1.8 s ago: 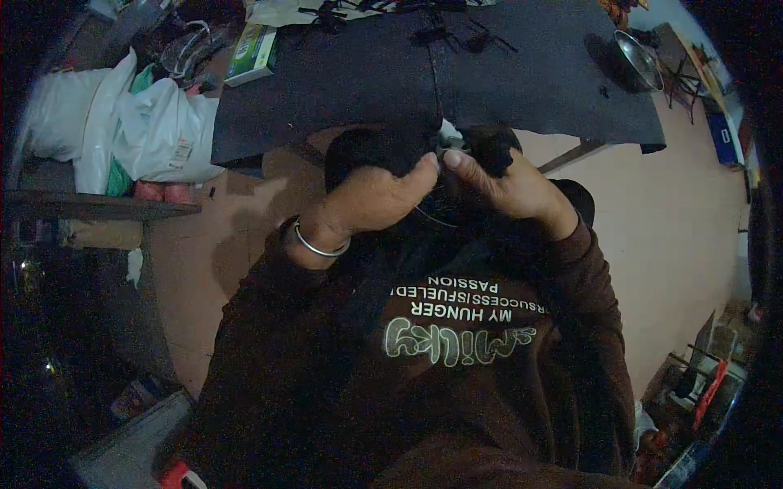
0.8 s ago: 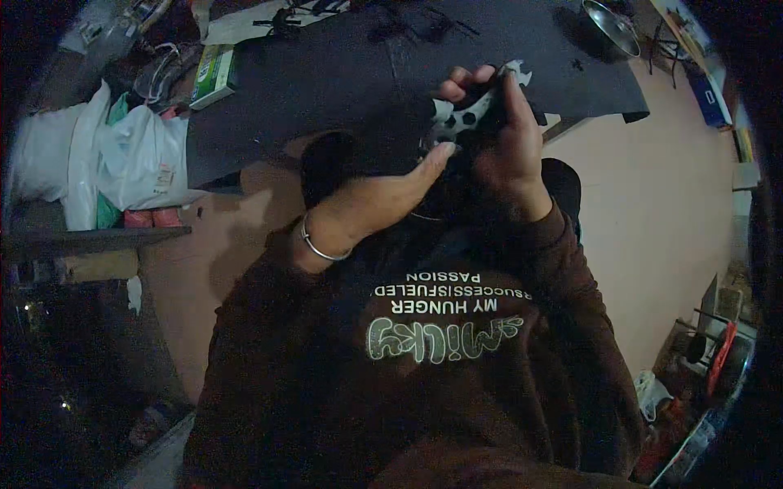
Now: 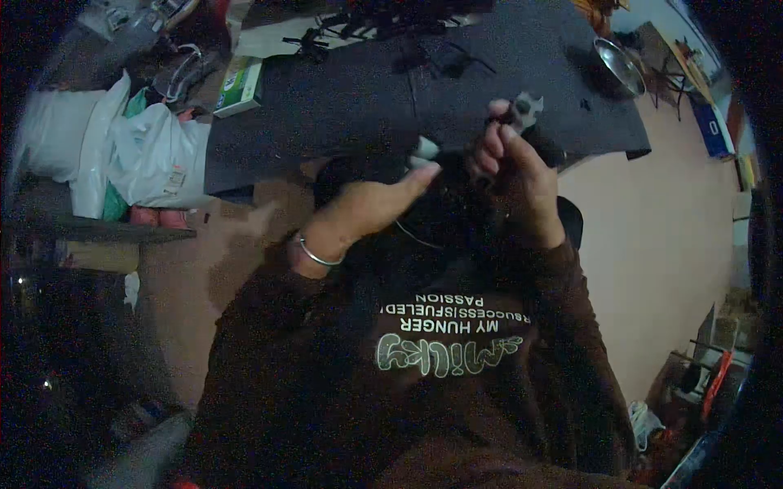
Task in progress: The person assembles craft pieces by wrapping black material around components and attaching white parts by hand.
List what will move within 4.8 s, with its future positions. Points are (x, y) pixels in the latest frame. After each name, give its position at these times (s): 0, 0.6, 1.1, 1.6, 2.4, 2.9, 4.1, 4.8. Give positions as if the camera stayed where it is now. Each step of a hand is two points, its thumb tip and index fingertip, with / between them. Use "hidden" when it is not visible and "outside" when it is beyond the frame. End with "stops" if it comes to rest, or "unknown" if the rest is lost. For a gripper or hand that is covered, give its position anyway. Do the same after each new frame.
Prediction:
flat metal wrench-like tool: (511, 128) (521, 74) (512, 89) (522, 90) (468, 164) (493, 100) (479, 122) (473, 119)
black branched plastic piece: (418, 57) (423, 53) (458, 90) (471, 94) (456, 114) (477, 106) (452, 130) hidden
left hand: (431, 168)/(416, 141) (425, 78)/(411, 61) (454, 87)/(448, 78) (458, 87)/(431, 108) (448, 96)/(433, 120) (478, 112)/(470, 91) (428, 125)/(442, 106) (433, 142)/(444, 126)
right hand: (511, 126)/(489, 115) (537, 59)/(510, 58) (482, 93)/(478, 82) (496, 95)/(493, 82) (464, 160)/(453, 131) (491, 99)/(482, 119) (467, 138)/(460, 129) (481, 115)/(480, 148)

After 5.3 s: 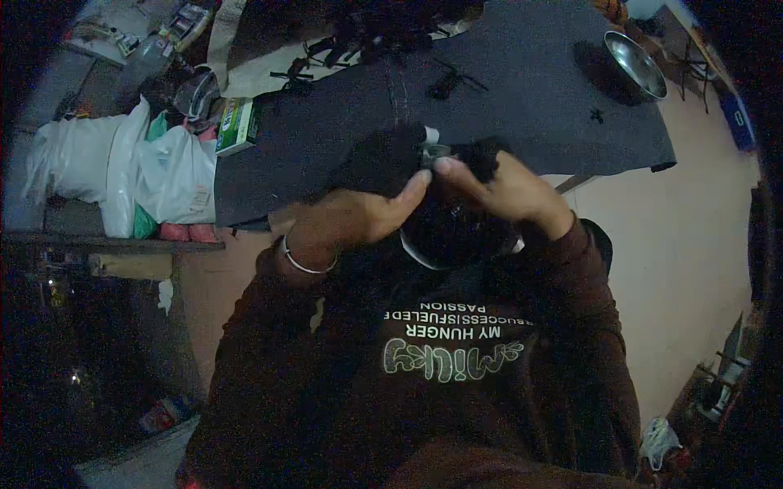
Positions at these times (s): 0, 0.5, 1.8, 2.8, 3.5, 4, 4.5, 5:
flat metal wrench-like tool: (440, 155) (520, 103) (500, 121) (462, 138) (458, 148) (451, 146) (475, 143) (447, 153)
black branched plastic piece: (451, 79) (451, 79) (454, 142) (449, 158) (444, 155) hidden hidden hidden
left hand: (413, 174)/(415, 144) (467, 144)/(458, 123) (444, 125)/(442, 125) (436, 165)/(440, 144) (429, 170)/(437, 149) (409, 166)/(413, 137) (418, 178)/(425, 152) (416, 184)/(428, 166)
right hand: (448, 159)/(451, 176) (511, 105)/(511, 126) (465, 136)/(456, 128) (464, 141)/(463, 163) (453, 153)/(462, 183) (448, 148)/(441, 168) (449, 164)/(447, 158) (442, 163)/(451, 184)

